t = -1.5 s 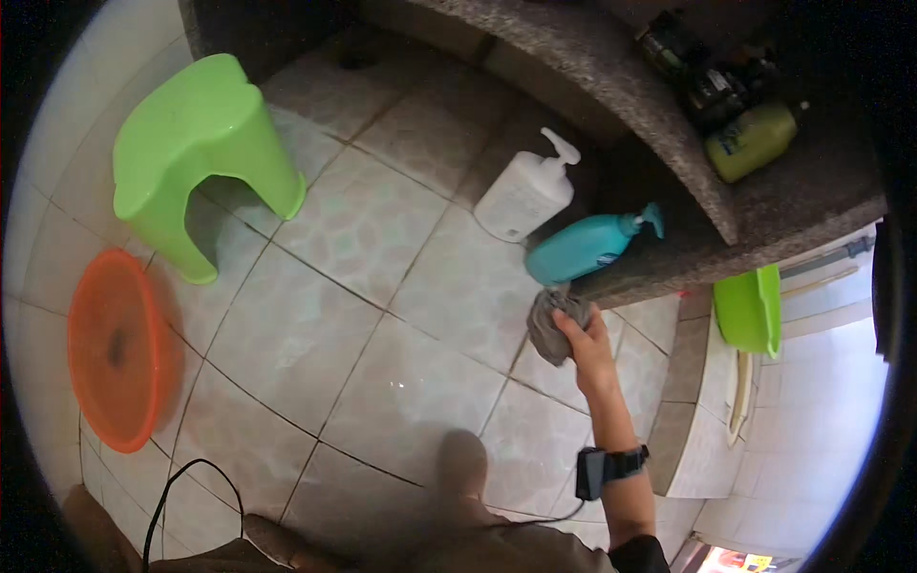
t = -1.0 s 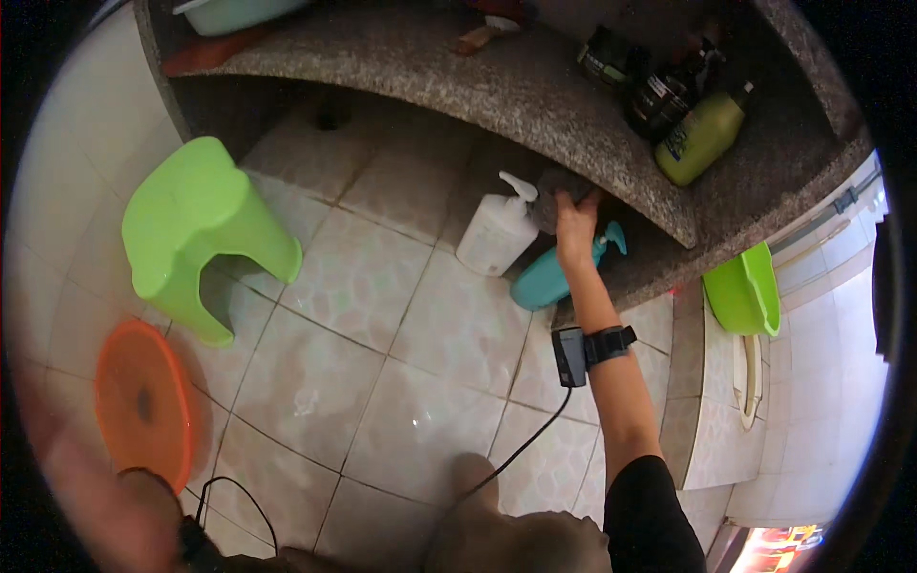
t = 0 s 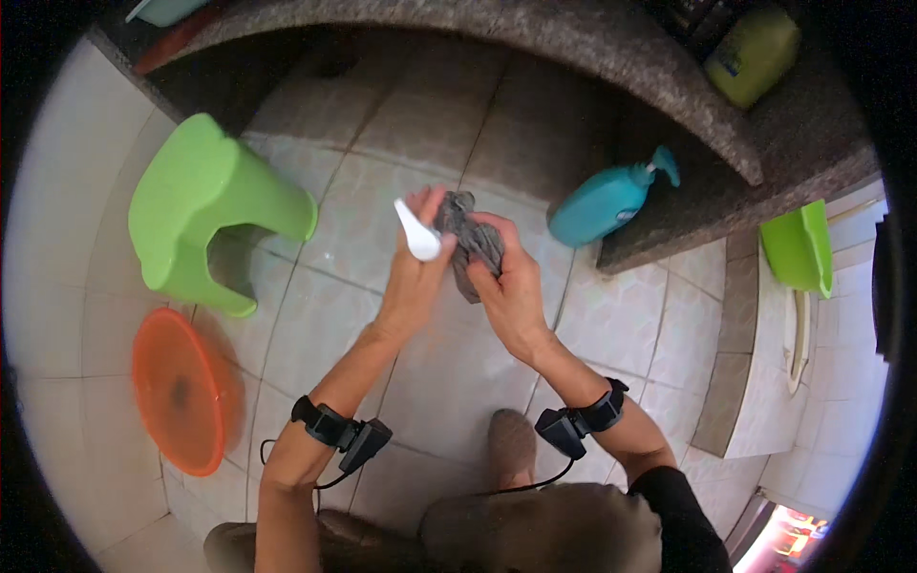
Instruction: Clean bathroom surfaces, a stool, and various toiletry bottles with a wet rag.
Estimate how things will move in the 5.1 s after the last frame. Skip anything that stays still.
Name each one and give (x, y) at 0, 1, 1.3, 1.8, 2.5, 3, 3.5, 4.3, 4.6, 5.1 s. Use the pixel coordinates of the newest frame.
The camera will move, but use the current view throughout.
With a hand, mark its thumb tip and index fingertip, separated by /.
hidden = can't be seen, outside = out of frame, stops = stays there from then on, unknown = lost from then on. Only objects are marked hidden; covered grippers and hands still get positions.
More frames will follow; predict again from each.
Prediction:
gray rag: (470, 244) (318, 292) (434, 305) (386, 317) (482, 288) (482, 217) (528, 299) (613, 229) (480, 266) (378, 286)
white pump bottle with colorful label: (426, 241) (399, 310) (375, 339) (405, 364) (376, 308) (384, 237) (568, 165) (553, 160) stops
teal pump bottle: (605, 203) (605, 203) (605, 203) (605, 203) (605, 203) (605, 203) (605, 203) (561, 212) (452, 251) (359, 333)
left hand: (452, 239)/(432, 190) (309, 290)/(327, 282) (310, 313)/(341, 305) (339, 303)/(361, 283) (290, 291)/(308, 287) (336, 198)/(352, 197) (556, 162)/(581, 124) (590, 191)/(581, 196) (407, 192)/(430, 228) (309, 284)/(319, 246)
right hand: (477, 257)/(483, 218) (329, 307)/(311, 269) (435, 299)/(428, 288) (394, 319)/(382, 292) (491, 280)/(488, 260) (484, 254)/(472, 229) (521, 332)/(522, 304) (595, 256)/(637, 210) (478, 299)/(488, 240) (388, 311)/(385, 253)

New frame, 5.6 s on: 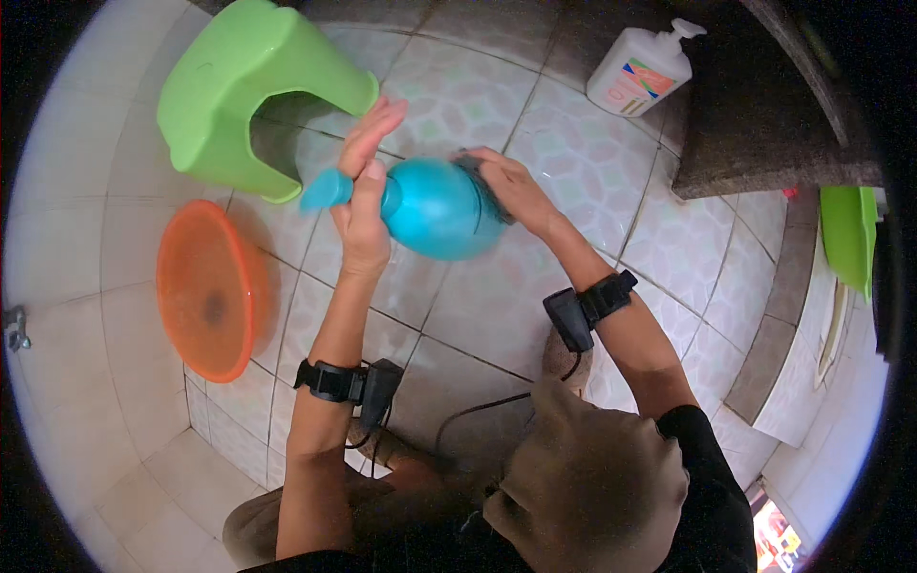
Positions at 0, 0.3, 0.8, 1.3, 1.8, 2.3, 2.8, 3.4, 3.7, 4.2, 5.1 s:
gray rag: (484, 186) (469, 179) (493, 202) (542, 163) (531, 129) (561, 160) (531, 143) (481, 185) (553, 116) (524, 202) (486, 179)
teal pump bottle: (433, 206) (426, 209) (461, 210) (499, 147) (519, 150) (530, 137) (560, 118) (566, 151) (593, 158) (694, 137) (681, 125)
left hand: (380, 159)/(385, 103) (369, 160)/(387, 115) (416, 148)/(443, 143) (511, 110)/(518, 102) (516, 154)/(499, 123) (555, 178)/(510, 102) (539, 174)/(512, 131) (483, 194)/(484, 168) (559, 137)/(548, 112) (529, 188)/(528, 180) (486, 153)/(489, 147)
right hand: (476, 177)/(458, 171) (470, 197)/(461, 168) (491, 186)/(473, 181) (507, 199)/(542, 103) (514, 160)/(520, 98) (556, 171)/(572, 120) (520, 199)/(492, 156) (601, 165)/(622, 131) (593, 123)/(602, 114) (716, 89)/(727, 99) (712, 132)/(727, 132)

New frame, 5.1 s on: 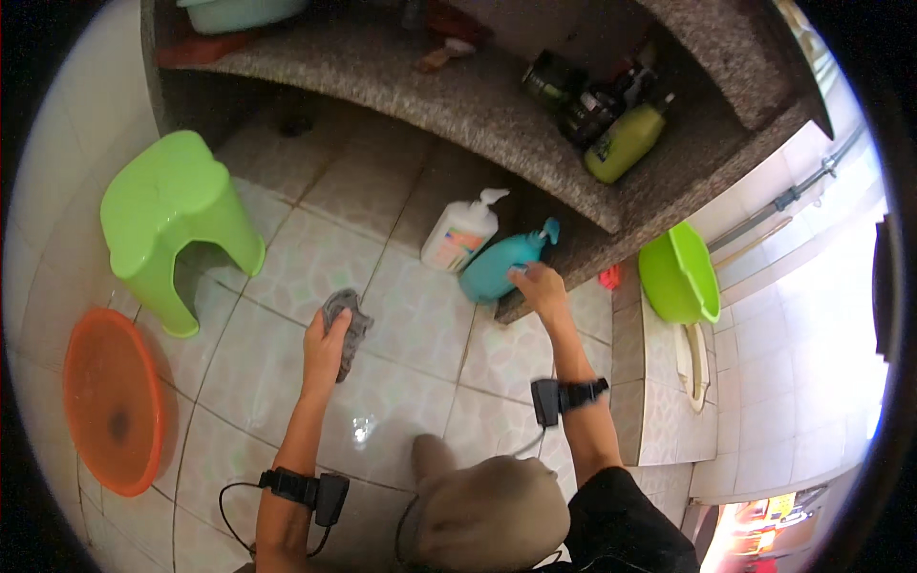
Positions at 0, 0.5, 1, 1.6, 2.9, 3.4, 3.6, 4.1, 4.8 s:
gray rag: (347, 327) (349, 292) (284, 255) (252, 319) (221, 276) (216, 291) (190, 289) (189, 309) (207, 306)
olive green pump bottle: (626, 142) (626, 142) (626, 142) (621, 145) (279, 285) (278, 296) (272, 285) (275, 313) (248, 305)
left hand: (347, 307)/(348, 302) (329, 257)/(345, 266) (243, 219)/(273, 199) (235, 282)/(245, 288) (202, 257)/(196, 223) (192, 266)/(205, 238) (198, 285)/(182, 262) (172, 284)/(170, 275) (178, 292)/(194, 272)
right hand: (520, 263)/(536, 258) (552, 130)/(552, 120) (284, 206)/(265, 208) (636, 95)/(676, 100) (252, 311)/(211, 183) (246, 317)/(228, 213) (240, 307)/(225, 220) (256, 343)/(225, 266) (227, 338)/(213, 241)

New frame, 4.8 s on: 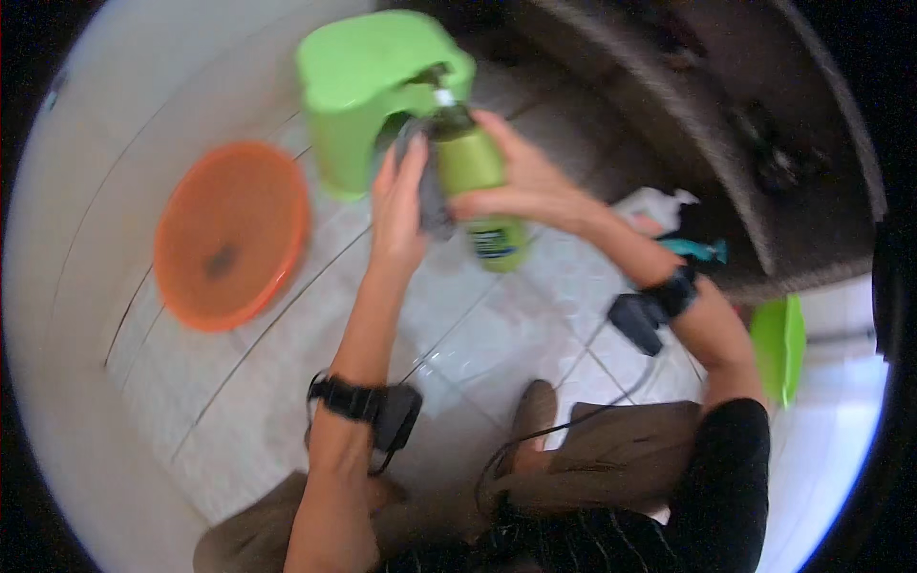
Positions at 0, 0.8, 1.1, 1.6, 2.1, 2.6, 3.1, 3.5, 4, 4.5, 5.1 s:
gray rag: (418, 172) (469, 225) (471, 175) (417, 164) (436, 167) (459, 205) (429, 199) (425, 232) (421, 225) (442, 226) (421, 131)
olive green pump bottle: (477, 186) (501, 126) (624, 81) (792, 209) (785, 216) stops
white and blue pump bottle: (831, 177) (831, 177) hidden hidden hidden hidden (779, 173) (783, 172) (778, 169) (776, 161) (606, 122)
black pump bottle: (781, 168) (781, 168) (781, 168) (781, 168) (781, 168) (788, 169) (778, 187) stops
left hand: (398, 144)/(413, 136) (441, 178)/(462, 171) (455, 140)/(468, 130) (384, 135)/(402, 123) (406, 137)/(424, 129) (435, 173)/(447, 169) (404, 173)/(419, 168) (404, 203)/(414, 198) (400, 195)/(413, 192) (421, 194)/(437, 192) (392, 103)/(421, 87)
right hand: (456, 204)/(460, 115) (473, 159)/(517, 70) (588, 121)/(638, 40) (790, 177)/(828, 203) (774, 182)/(810, 167) (750, 165)/(754, 153) (778, 167)/(779, 159) (797, 141)/(799, 136) (790, 143)/(792, 141) (781, 133)/(792, 133) (590, 148)/(596, 109)

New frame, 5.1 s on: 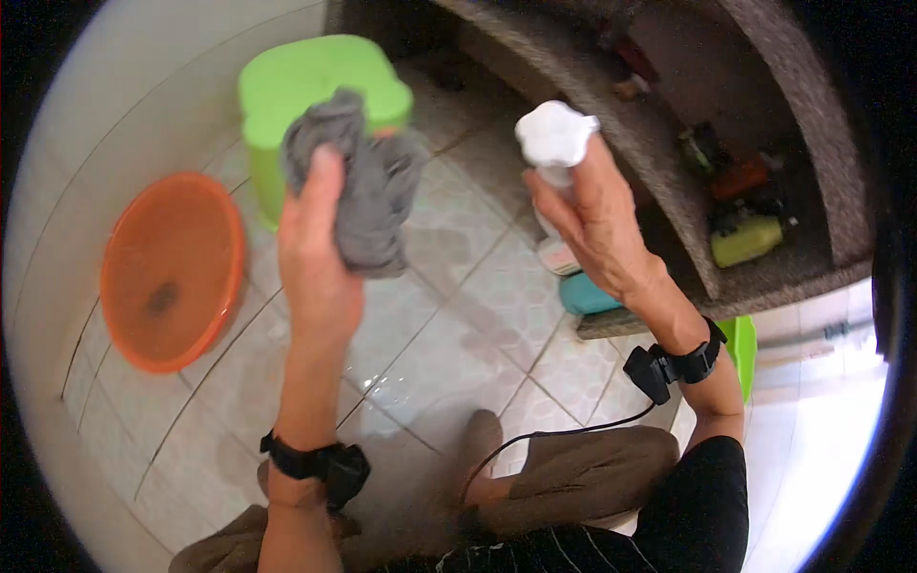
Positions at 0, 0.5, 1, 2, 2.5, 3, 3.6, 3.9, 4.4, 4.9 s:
gray rag: (358, 179) (377, 193) (409, 212) (169, 280) (193, 293) (194, 302) (260, 230) (288, 243) (393, 267) (413, 268)
white and blue pump bottle: (556, 169) (392, 246) (439, 309) (401, 288) (401, 288) (401, 288) (401, 288) (401, 288) (393, 283) (386, 279)
left hand: (328, 151)/(361, 128) (388, 190)/(375, 180) (404, 198)/(394, 194) (183, 236)/(190, 241) (209, 294)/(207, 273) (189, 289)/(180, 276) (277, 200)/(264, 203) (284, 194)/(292, 203) (416, 303)/(410, 266) (394, 297)/(379, 248)
right hand: (538, 190)/(546, 150) (390, 269)/(389, 248) (407, 279)/(398, 256) (425, 319)/(432, 309) (210, 286)/(208, 276) (201, 246)/(197, 251) (261, 192)/(239, 198) (309, 201)/(300, 212) (385, 270)/(403, 245) (414, 246)/(408, 245)

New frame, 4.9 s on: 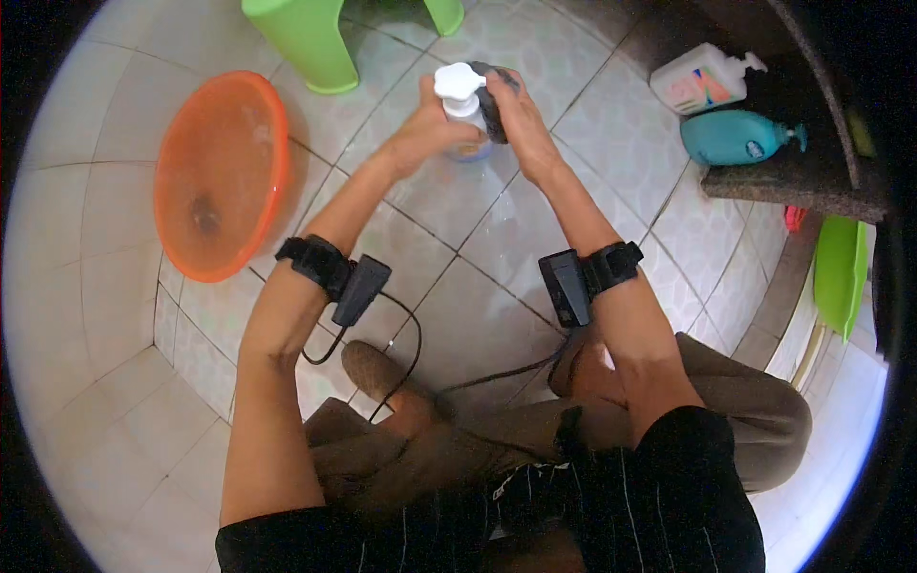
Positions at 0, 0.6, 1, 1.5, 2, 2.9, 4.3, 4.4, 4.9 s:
gray rag: (496, 100) (442, 85) (432, 107) (384, 104) (378, 108) (404, 48) outside outside outside
white and blue pump bottle: (464, 117) (431, 119) (412, 134) (383, 153) (386, 160) (367, 96) (372, 1) (387, 17) (413, 20)
left hand: (477, 137)/(452, 85) (446, 113)/(428, 61) (409, 118)/(402, 85) (361, 103)/(360, 101) (406, 165)/(395, 117) (334, 42)/(376, 47) (423, 43)/outside (431, 49)/outside (432, 69)/outside
right hand: (489, 72)/(486, 76) (443, 109)/(455, 66) (422, 107)/(430, 105) (383, 112)/(397, 83) (380, 115)/(384, 88) (396, 72)/(406, 43) outside outside (432, 5)/outside

